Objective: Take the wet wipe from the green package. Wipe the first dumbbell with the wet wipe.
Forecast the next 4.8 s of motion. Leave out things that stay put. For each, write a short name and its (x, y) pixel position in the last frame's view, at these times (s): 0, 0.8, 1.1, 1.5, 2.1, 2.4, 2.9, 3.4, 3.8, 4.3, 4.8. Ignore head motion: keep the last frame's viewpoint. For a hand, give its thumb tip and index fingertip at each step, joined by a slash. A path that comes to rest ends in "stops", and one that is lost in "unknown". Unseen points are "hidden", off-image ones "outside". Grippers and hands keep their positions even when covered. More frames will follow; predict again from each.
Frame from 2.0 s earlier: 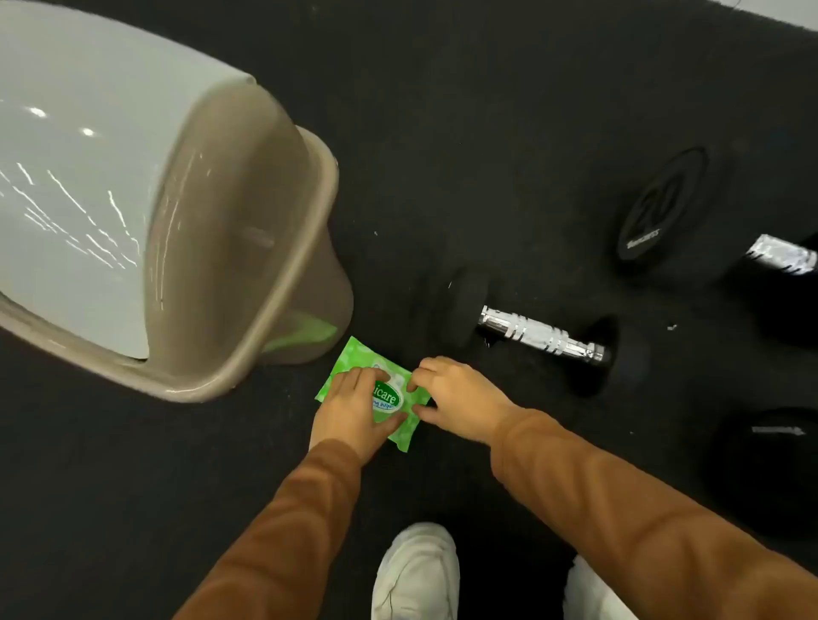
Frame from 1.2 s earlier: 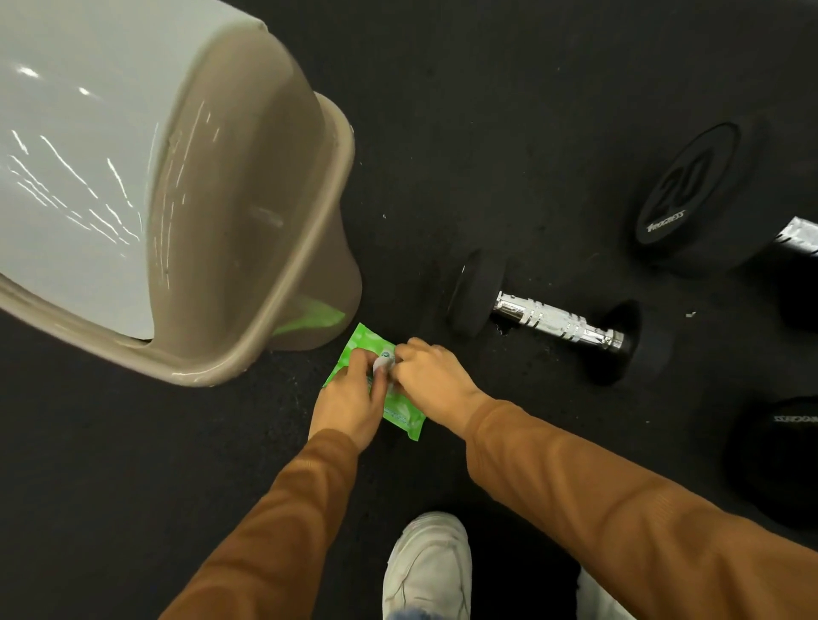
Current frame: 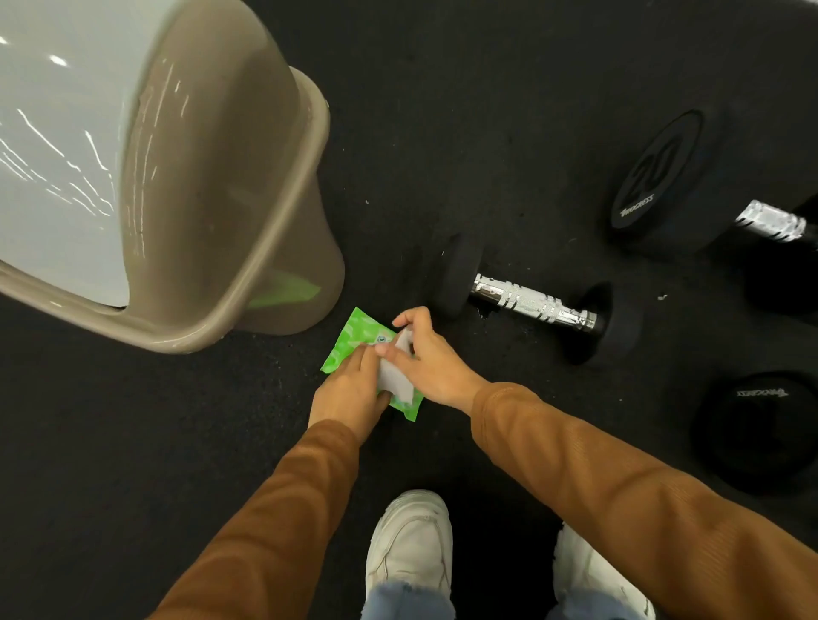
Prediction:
white wet wipe: (396, 371) (455, 306) (487, 285) (540, 261) (523, 255) (500, 250) (501, 274) (494, 276) (489, 280) (492, 296) (489, 298)
left hand: (389, 384)/(381, 345) (393, 398)/(398, 362) (394, 401)/(395, 362) (434, 342)/(426, 308) (474, 292)/(469, 247) (464, 283)/(467, 250) (460, 289)/(462, 264) (462, 286)/(464, 259) stops
right hand: (380, 346)/(392, 324) (445, 297)/(429, 286) (489, 296)/(475, 260) (533, 274)/(536, 265) (508, 262)/(520, 252) (505, 245)/(509, 251) (523, 274)/(497, 275) (511, 266)/(483, 262) (506, 270)/(478, 270) (505, 287)/(481, 269) (502, 289)/(478, 271)

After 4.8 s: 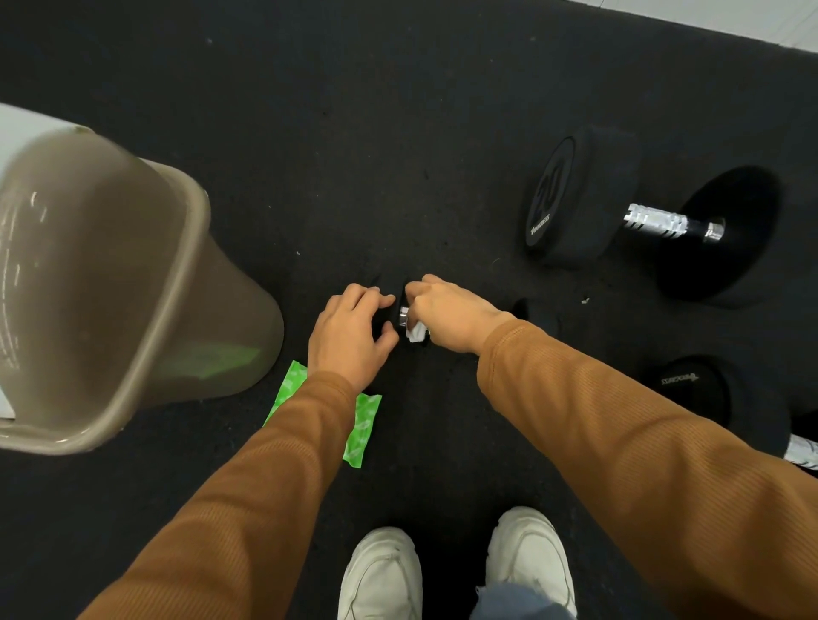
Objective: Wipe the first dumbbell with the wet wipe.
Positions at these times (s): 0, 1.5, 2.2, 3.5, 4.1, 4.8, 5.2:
left hand: (386, 321)/(384, 293) (413, 313)/(416, 305) (419, 322)/(420, 313) (418, 321)/(420, 317) (433, 316)/(439, 305) (428, 320)/(433, 309) (423, 327)/(424, 319)
right hand: (426, 321)/(404, 307) (508, 312)/(513, 282) (509, 323)/(518, 286) (510, 378)/(516, 287) (511, 379)/(517, 294) (509, 379)/(524, 286) (510, 380)/(524, 287)

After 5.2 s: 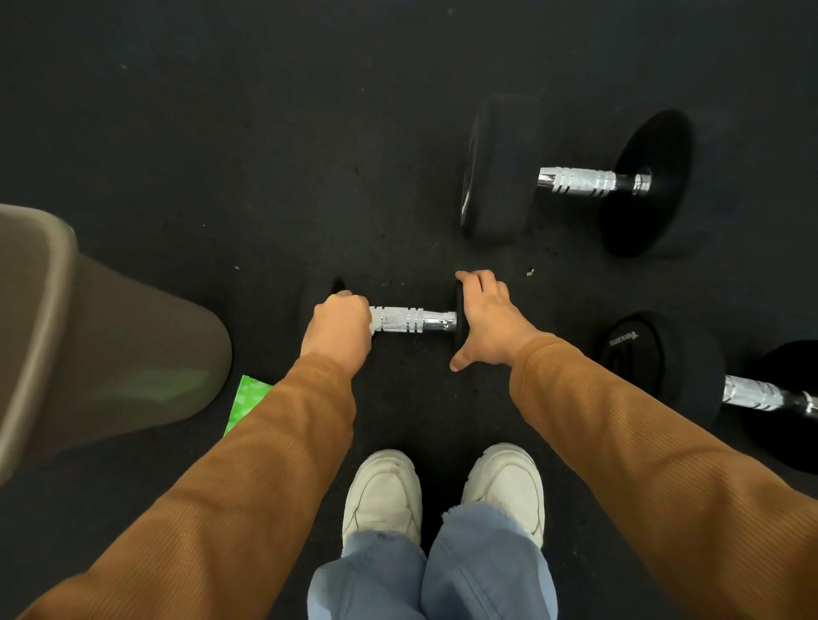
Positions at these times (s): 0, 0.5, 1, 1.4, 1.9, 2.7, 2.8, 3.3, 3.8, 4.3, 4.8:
white wet wipe: hidden hidden (379, 321) (388, 320) (385, 321) (385, 317) (386, 316) (397, 313) (402, 312) (404, 311) (409, 314)
left hand: (356, 324)/(358, 316) (352, 325)/(354, 313) (367, 320)/(370, 307) (373, 322)/(377, 311) (378, 321)/(385, 309) (375, 310)/(376, 294) (375, 304)/(380, 289) (391, 299)/(399, 290) (395, 300)/(405, 286) (397, 303)/(412, 293) (408, 303)/(420, 293)

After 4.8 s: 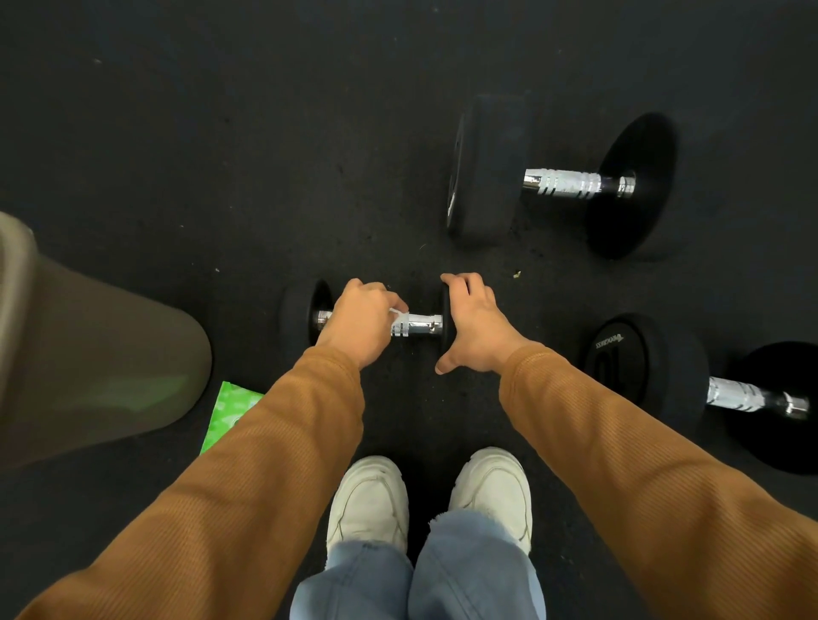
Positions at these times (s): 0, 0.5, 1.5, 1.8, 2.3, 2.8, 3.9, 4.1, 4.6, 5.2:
white wet wipe: (395, 317) (393, 321) (363, 326) (358, 322) (365, 320) (372, 318) (382, 327) (381, 329) (396, 328) (422, 330)
left hand: (393, 306)/(406, 295) (389, 315)/(401, 299) (359, 333)/(358, 320) (348, 329)/(345, 315) (333, 315)/(342, 310) (354, 310)/(362, 294) (381, 329)/(382, 314) (380, 332)/(384, 317) (393, 328)/(400, 310) (420, 332)/(427, 313)

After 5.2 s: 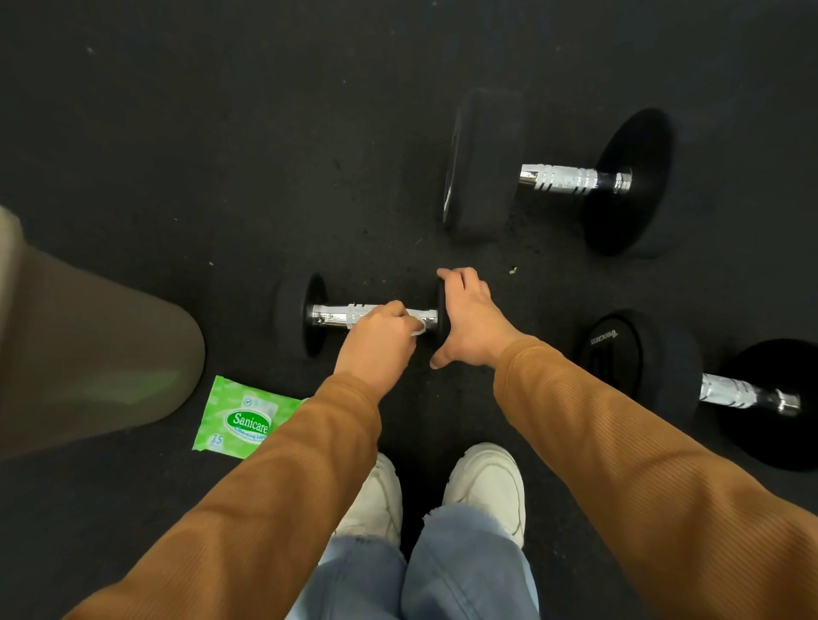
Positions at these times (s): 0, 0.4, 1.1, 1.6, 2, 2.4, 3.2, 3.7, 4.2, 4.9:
white wet wipe: (417, 325) (422, 325) (391, 312) (398, 308) (415, 309) (424, 310) (420, 314) (419, 319) stops
left hand: (415, 327)/(423, 308) (423, 329)/(431, 309) (390, 304)/(390, 288) (393, 300)/(395, 288) (410, 301)/(417, 285) (422, 305)/(428, 286) (420, 308)/(428, 292) (419, 312)/(429, 294) (418, 326)/(434, 307) (416, 330)/(432, 311)
right hand: (430, 360)/(438, 268) (430, 358)/(437, 268) (429, 359)/(437, 267) (431, 358)/(438, 266) (430, 360)/(438, 267) (428, 361)/(438, 267) (440, 283)/(441, 268) stops

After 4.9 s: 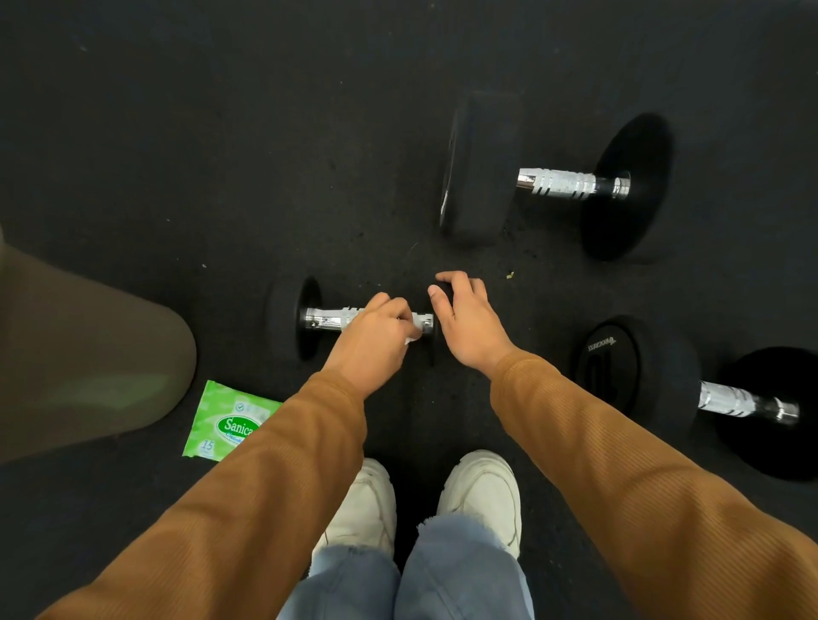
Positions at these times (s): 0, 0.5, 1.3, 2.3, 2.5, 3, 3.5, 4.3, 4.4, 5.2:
white wet wipe: (414, 327) (418, 320) (418, 319) (411, 322) (418, 323) (393, 317) (407, 308) hidden hidden (370, 324)
left hand: (411, 335)/(427, 316) (420, 310)/(421, 294) (419, 307)/(418, 298) (411, 326)/(419, 307) (417, 333)/(425, 317) (397, 307)/(390, 286) (387, 300)/(371, 275) (310, 322)/(319, 295) (304, 328)/(318, 301) (303, 327)/(318, 299)
right hand: (433, 285)/(437, 271) (436, 287)/(454, 263) (434, 290)/(444, 275) (434, 290)/(444, 273) (433, 290)/(443, 274) (419, 304)/(419, 277) (405, 309)/(391, 277) (408, 324)/(397, 314) (407, 323)/(395, 311) (380, 317)/(371, 303)

